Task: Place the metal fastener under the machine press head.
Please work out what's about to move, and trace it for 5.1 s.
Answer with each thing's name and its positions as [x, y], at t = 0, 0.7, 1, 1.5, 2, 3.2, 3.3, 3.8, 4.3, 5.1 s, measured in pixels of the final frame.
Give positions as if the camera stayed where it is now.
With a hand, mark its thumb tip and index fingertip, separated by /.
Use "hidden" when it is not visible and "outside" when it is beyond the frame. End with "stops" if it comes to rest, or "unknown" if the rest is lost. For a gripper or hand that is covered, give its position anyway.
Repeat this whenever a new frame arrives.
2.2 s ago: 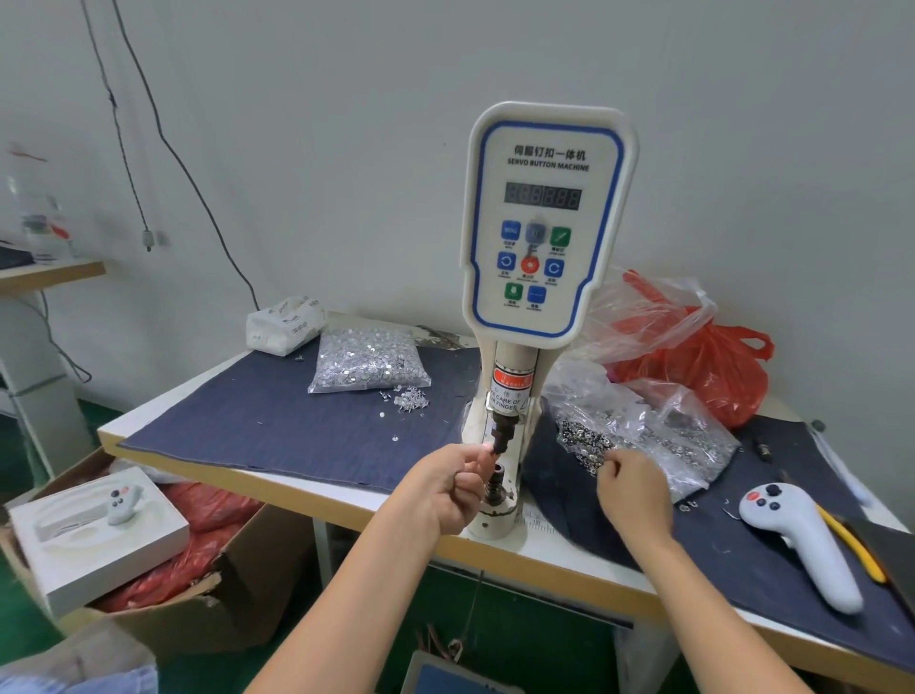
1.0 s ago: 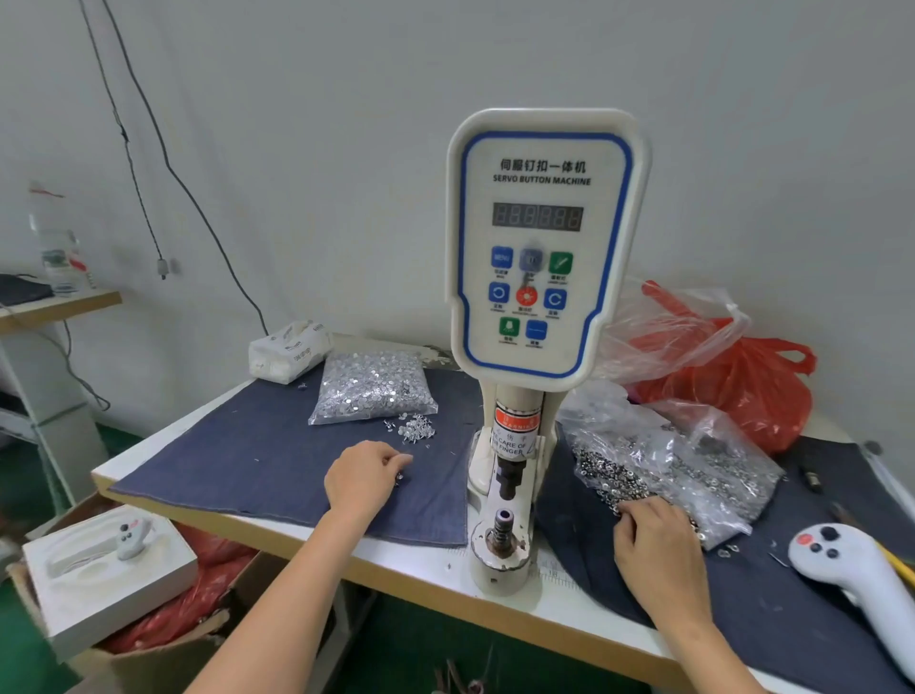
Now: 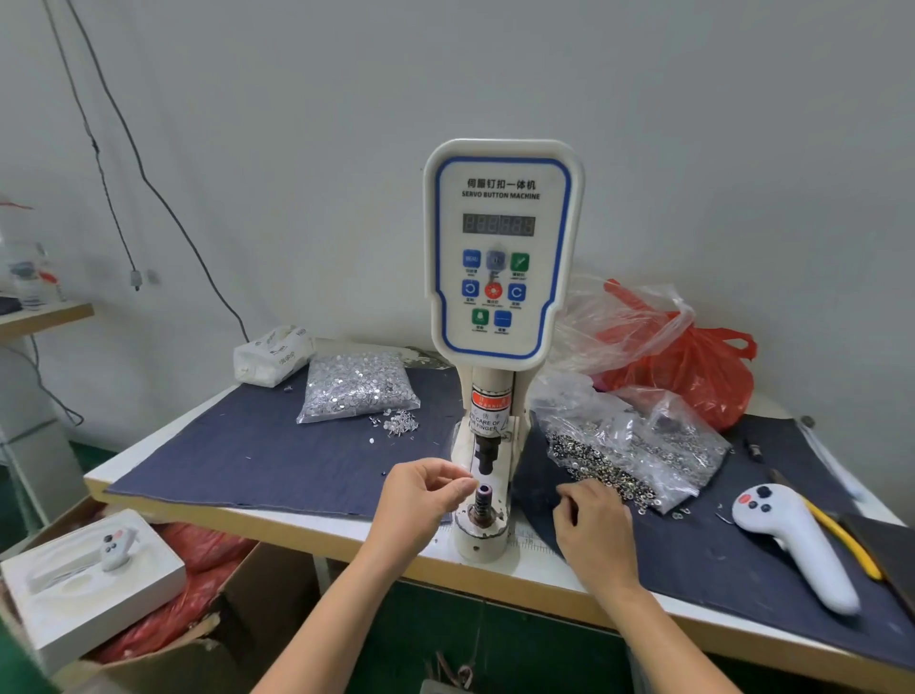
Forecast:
small silver metal fastener: hidden hidden hidden hidden hidden [465, 479] [473, 486] [486, 494] stops
left hand: [475, 482]/[476, 485] [488, 477]/[486, 482] [487, 480]/[486, 486] [491, 481]/[487, 476] [359, 445]/[372, 443] [464, 481]/[460, 475] [472, 491]/[458, 480] [484, 505]/[483, 497] [490, 505]/[485, 501] [485, 503]/[489, 494]
right hand: [565, 496]/[557, 487] [565, 502]/[557, 495] [565, 502]/[557, 494] [565, 501]/[557, 494] [565, 499]/[558, 491] [561, 495]/[555, 486] [561, 494]/[555, 487] [503, 483]/[494, 480] [489, 499]/[480, 500] [480, 500]/[480, 516]

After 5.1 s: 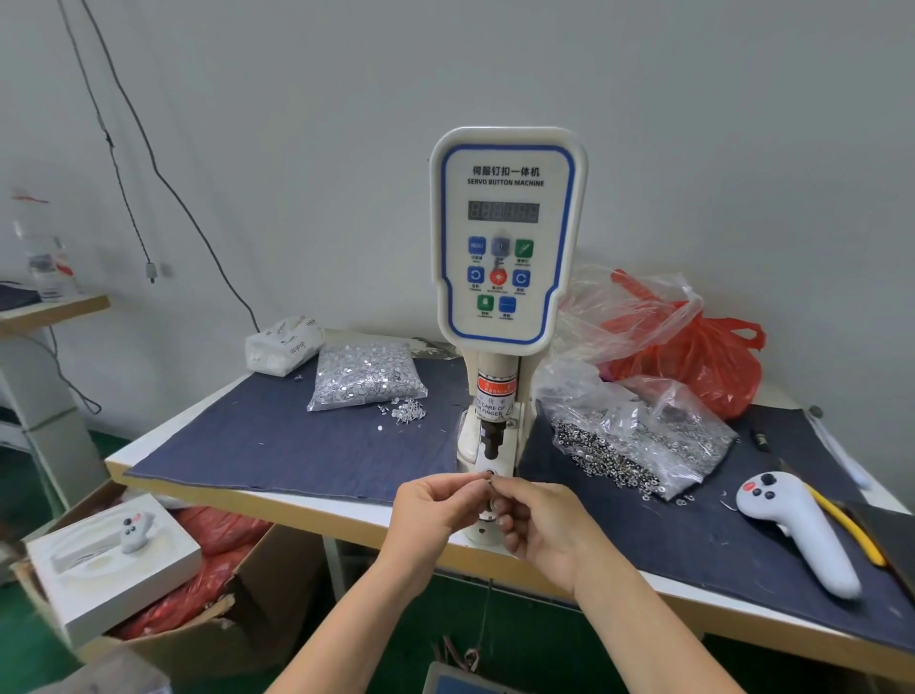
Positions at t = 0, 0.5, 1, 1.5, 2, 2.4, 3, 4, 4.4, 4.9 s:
small silver metal fastener: [489, 481] [477, 480] [479, 467] [489, 464] stops
left hand: [490, 485]/[495, 477] [484, 478]/[480, 487] [473, 463]/[490, 478] [464, 451]/[502, 476] [462, 450]/[502, 473] stops
right hand: [485, 483]/[486, 497] [516, 466]/[515, 494] [572, 469]/[571, 492] [564, 477]/[563, 498] stops

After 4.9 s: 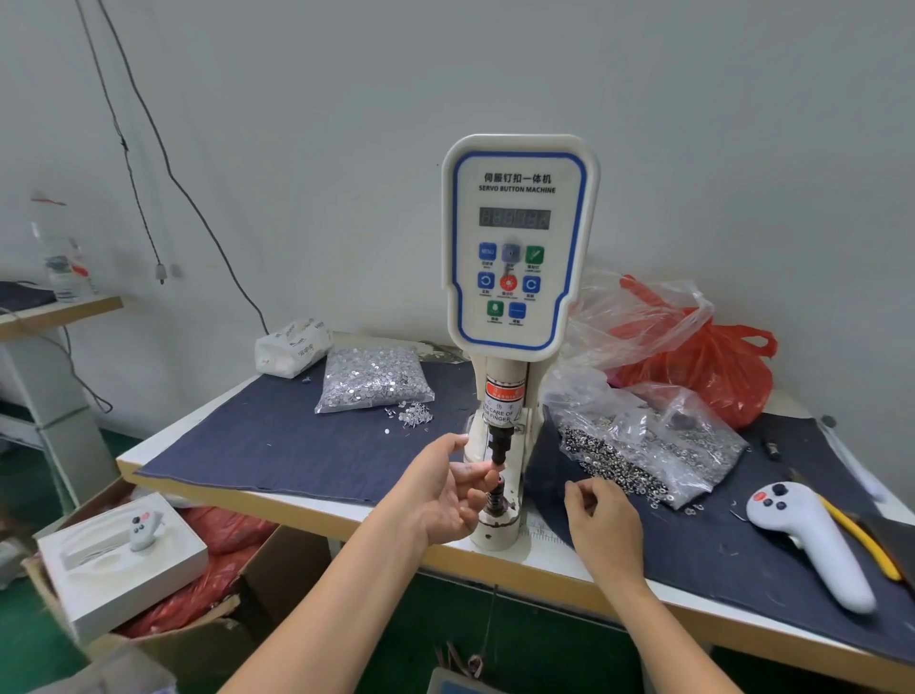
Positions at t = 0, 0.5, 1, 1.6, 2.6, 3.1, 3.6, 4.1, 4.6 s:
small metal ring fastener: hidden hidden hidden hidden hidden hidden hidden [618, 466] [534, 459]
left hand: [472, 448]/[504, 477] [479, 454]/[503, 477] [470, 450]/[499, 477] [474, 449]/[506, 477] [476, 452]/[504, 476] [497, 461]/[504, 478] [462, 455]/[461, 472] [431, 462]/[433, 454] [474, 462]/[478, 471]
right hand: [571, 485]/[569, 500] [572, 486]/[569, 501] [571, 486]/[570, 502] [570, 485]/[568, 498] [571, 486]/[569, 499] [570, 485]/[568, 497] [642, 461]/[637, 462] [623, 464]/[616, 471] [534, 469]/[528, 469]

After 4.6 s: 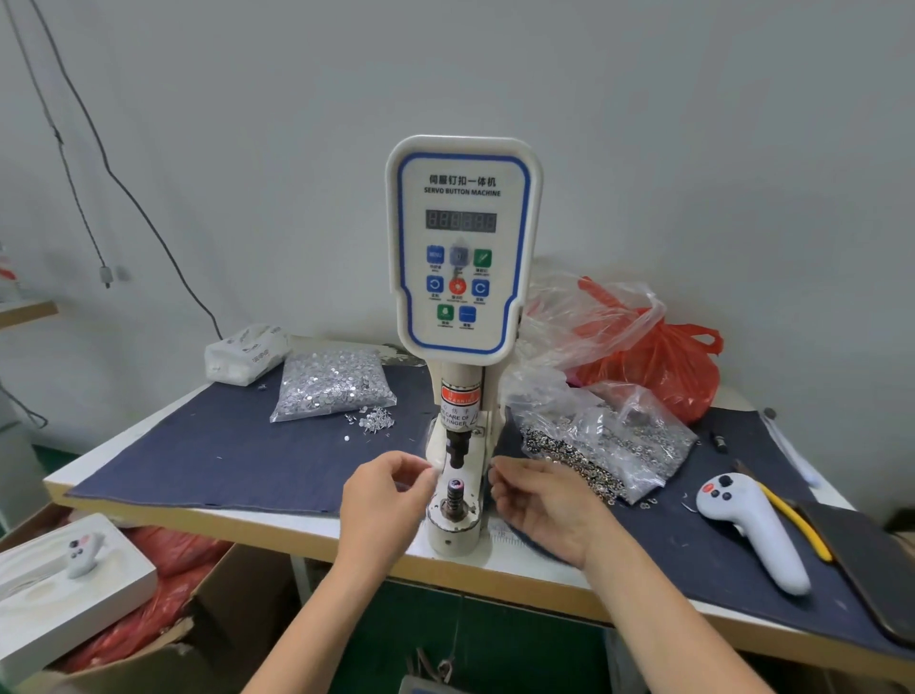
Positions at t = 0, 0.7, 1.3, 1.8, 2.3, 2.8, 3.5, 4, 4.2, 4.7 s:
small metal ring fastener: [492, 462] [457, 494] [460, 488] [446, 476] [456, 470] [435, 477] [437, 478] [457, 471] stops
left hand: [432, 467]/[436, 476] [458, 501]/[461, 492] [461, 484]/[466, 493] [442, 461]/[445, 476] [433, 463]/[425, 474] [428, 473]/[431, 477] [433, 476]/[439, 478] [450, 470]/[460, 465] [450, 467]/[462, 467] [455, 476]/[462, 481]
right hand: [492, 473]/[486, 473] [447, 500]/[446, 516] [462, 490]/[454, 504] [466, 475]/[464, 489] [480, 479]/[480, 493] [453, 478]/[460, 484] [458, 475]/[453, 475] [458, 470]/[452, 473] [458, 472]/[453, 475] [458, 479]/[467, 490]

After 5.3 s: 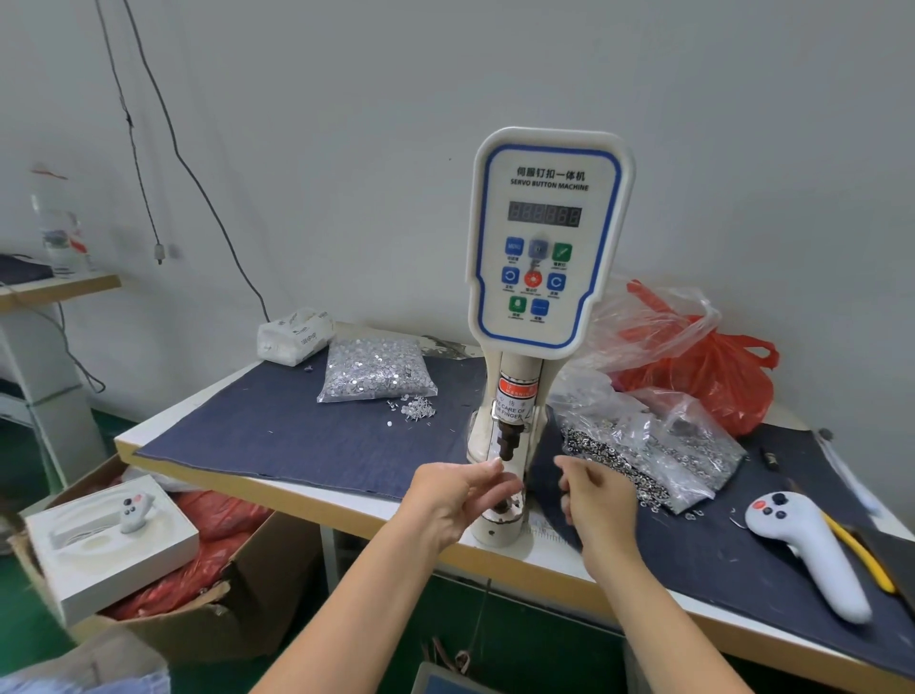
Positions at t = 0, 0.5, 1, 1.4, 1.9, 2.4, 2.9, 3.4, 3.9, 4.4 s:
left hand: [505, 473]/[508, 480] [492, 472]/[476, 458] [487, 467]/[487, 465] [487, 461]/[485, 455] [489, 452]/[488, 452] [487, 449]/[477, 445] [490, 455]/[465, 449] [502, 456]/[481, 454] [483, 448]/[466, 446] [484, 448]/[469, 446]
right hand: [562, 462]/[555, 479] [577, 493]/[564, 488] stops

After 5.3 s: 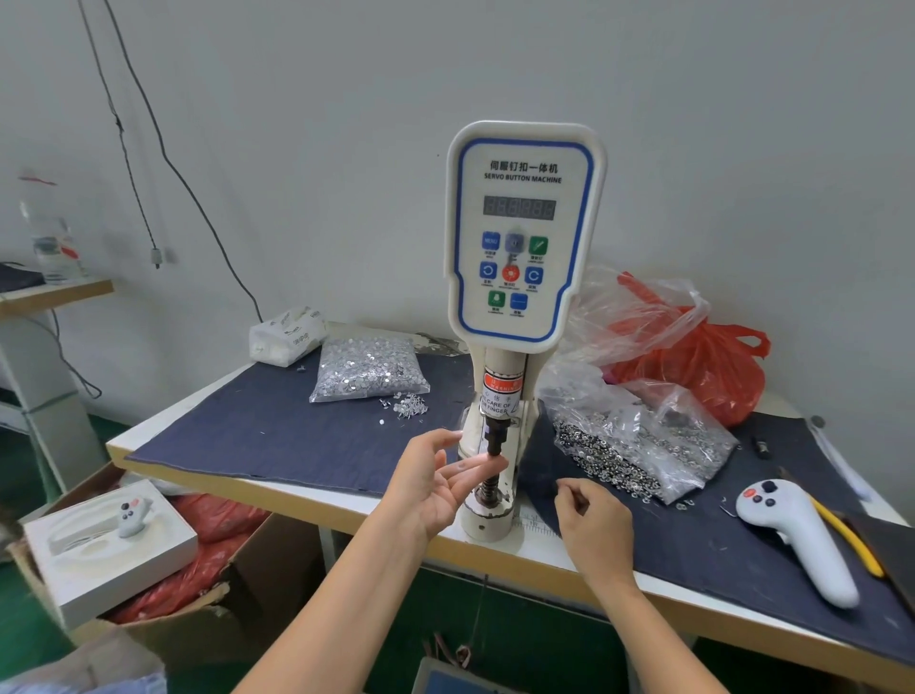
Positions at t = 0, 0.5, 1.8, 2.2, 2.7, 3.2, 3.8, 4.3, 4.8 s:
left hand: [474, 443]/[450, 440] [475, 449]/[457, 443] [474, 448]/[448, 438] [475, 457]/[449, 442] [474, 448]/[461, 449] [474, 479]/[480, 473] [456, 505]/[470, 518] [431, 547]/[447, 560] [434, 542]/[450, 556]
right hand: [563, 489]/[555, 485] [563, 491]/[555, 484] [563, 490]/[555, 484] [562, 488]/[554, 484] [516, 468]/[506, 470] [494, 473]/[488, 479] [509, 464]/[502, 461] [486, 465]/[509, 452] [491, 467]/[501, 459]

